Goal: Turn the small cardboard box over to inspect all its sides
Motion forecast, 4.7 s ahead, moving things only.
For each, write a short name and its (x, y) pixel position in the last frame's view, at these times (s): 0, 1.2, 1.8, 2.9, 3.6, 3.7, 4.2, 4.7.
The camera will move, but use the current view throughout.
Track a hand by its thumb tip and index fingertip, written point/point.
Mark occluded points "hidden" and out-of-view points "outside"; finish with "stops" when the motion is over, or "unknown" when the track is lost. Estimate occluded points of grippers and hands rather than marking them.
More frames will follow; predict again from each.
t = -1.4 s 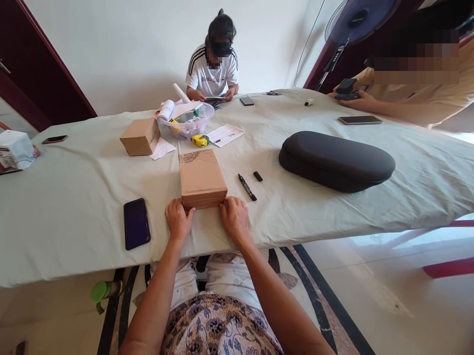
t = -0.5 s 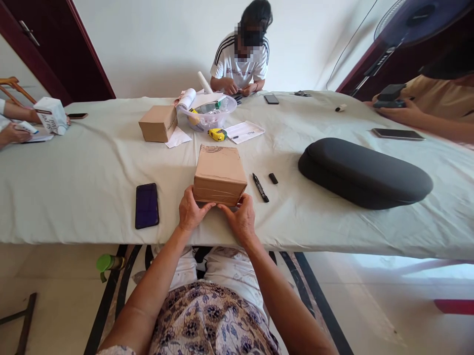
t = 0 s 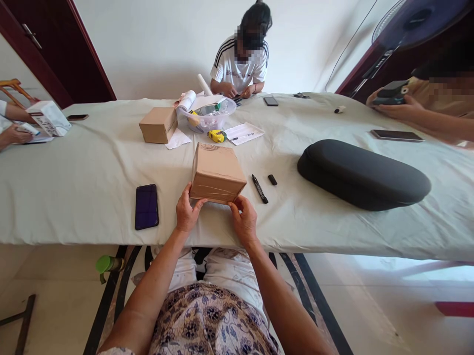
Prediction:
small cardboard box with dark corner print: (218, 174) (206, 173) (211, 172) (219, 173) (214, 169) (213, 170) (210, 170) (215, 171)
left hand: (205, 199)/(190, 184) (201, 200)/(188, 184) (202, 199)/(194, 184) (206, 202)/(202, 188) (201, 200)/(200, 199) stops
right hand: (231, 203)/(231, 197) (222, 204)/(223, 209) (238, 198)/(246, 188) (222, 183)/(235, 182) (230, 201)/(227, 200) stops

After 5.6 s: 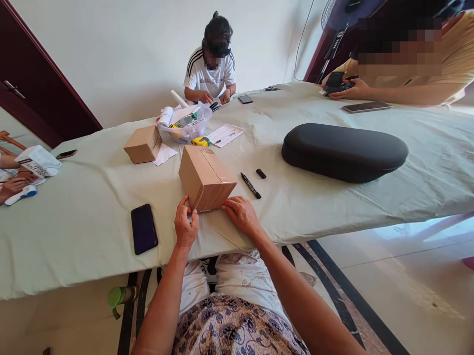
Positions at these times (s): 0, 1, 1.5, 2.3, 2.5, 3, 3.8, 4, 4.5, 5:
small cardboard box with dark corner print: (205, 178) (208, 177) (204, 178) (213, 193) (210, 190) (206, 189) (206, 185) (206, 184) (202, 181) (198, 181)
left hand: (192, 211)/(193, 214) (192, 209)/(192, 211) (187, 210)/(187, 209) (192, 213)/(193, 209) (195, 214)/(193, 211) (193, 213)/(188, 209) (189, 207)/(187, 207) (190, 208)/(187, 207) (189, 211)/(187, 206) (186, 209)/(179, 198)
right hand: (222, 206)/(219, 207) (220, 209)/(219, 208) (223, 204)/(221, 208) (244, 200)/(247, 189) (210, 212)/(229, 189) (212, 206)/(218, 195) (231, 200)/(230, 193) (231, 202)/(229, 195) (228, 206)/(222, 201) (221, 208)/(217, 204)

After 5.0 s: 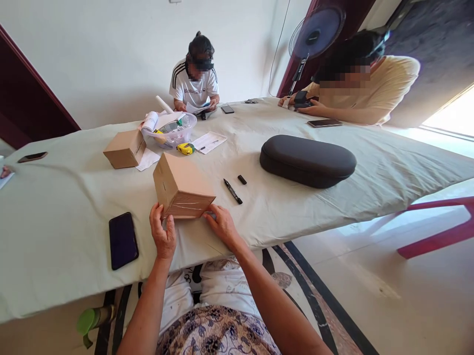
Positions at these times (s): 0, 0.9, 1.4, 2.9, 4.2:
left hand: (169, 217)/(163, 206) (181, 219)/(168, 208) (180, 219)/(169, 208) (181, 218)/(177, 209) (169, 219)/(166, 212)
right hand: (205, 214)/(202, 210) (206, 209)/(221, 189) (176, 211)/(188, 190) (207, 211)/(204, 210) (199, 220)/(195, 219)

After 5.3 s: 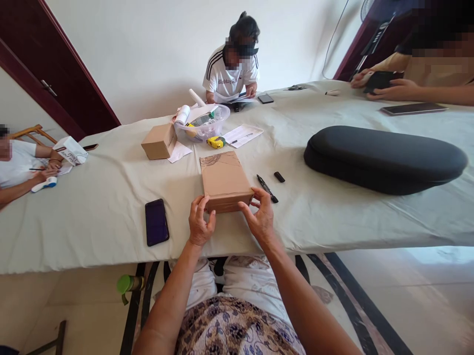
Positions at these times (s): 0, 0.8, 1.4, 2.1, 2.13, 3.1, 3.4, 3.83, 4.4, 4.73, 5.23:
small cardboard box with dark corner print: (225, 181) (218, 187) (219, 186) (221, 187) (221, 187) (220, 193) (225, 192) (234, 195) (226, 191) (224, 190) (219, 189)
left hand: (212, 211)/(209, 197) (205, 208)/(200, 202) (205, 208)/(191, 193) (203, 210)/(200, 196) (202, 210)/(200, 196) (191, 205)/(185, 194) (203, 206)/(199, 193) (214, 218)/(212, 200) (210, 213)/(205, 196) (203, 210)/(200, 194) (198, 207)/(197, 195)
right hand: (239, 201)/(251, 189) (238, 201)/(244, 198) (220, 216)/(226, 205) (210, 210)/(206, 203) (211, 209)/(207, 202) (251, 204)/(249, 200) (228, 224)/(222, 216) (221, 222)/(210, 215) (253, 208)/(250, 198) (250, 210)/(247, 204) (243, 212)/(242, 205)

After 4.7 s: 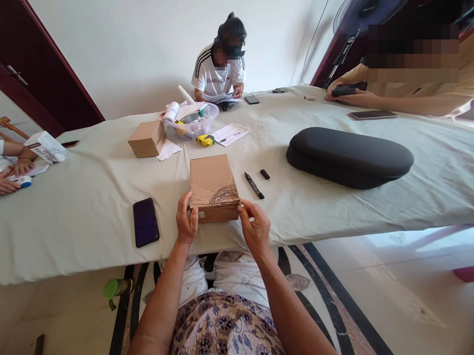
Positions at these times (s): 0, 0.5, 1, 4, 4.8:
small cardboard box with dark corner print: (214, 187) (209, 186) (208, 182) (220, 186) (200, 181)
left hand: (194, 208)/(190, 192) (189, 205)/(188, 193) (179, 202)/(183, 194) (202, 210)/(189, 190) (203, 211)/(188, 191)
right hand: (239, 206)/(237, 200) (232, 208)/(232, 201) (231, 206)/(231, 197) (253, 187)/(256, 187) (212, 214)/(212, 198)

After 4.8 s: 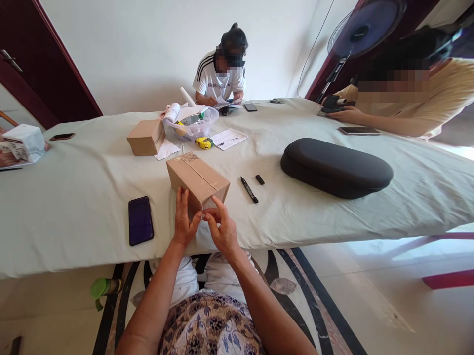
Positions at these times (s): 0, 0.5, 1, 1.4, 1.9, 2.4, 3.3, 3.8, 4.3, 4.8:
small cardboard box with dark corner print: (198, 181) (199, 181) (206, 181) (208, 182) (207, 181) (207, 178) (205, 178) (208, 179) stops
left hand: (199, 211)/(186, 191) (198, 208)/(185, 190) (199, 209)/(191, 192) (195, 208)/(189, 191) (194, 206)/(189, 194) (191, 209)/(192, 205) (201, 208)/(193, 203) (207, 212)/(196, 206) (202, 208)/(192, 200) (203, 206)/(180, 194)
right hand: (208, 215)/(209, 199) (215, 193)/(229, 176) (207, 194)/(219, 184) (224, 194)/(220, 190) (227, 196)/(224, 187) (223, 206)/(221, 209) (221, 208)/(224, 211) (217, 209)/(228, 208) (222, 208)/(225, 212) (214, 215)/(208, 216)

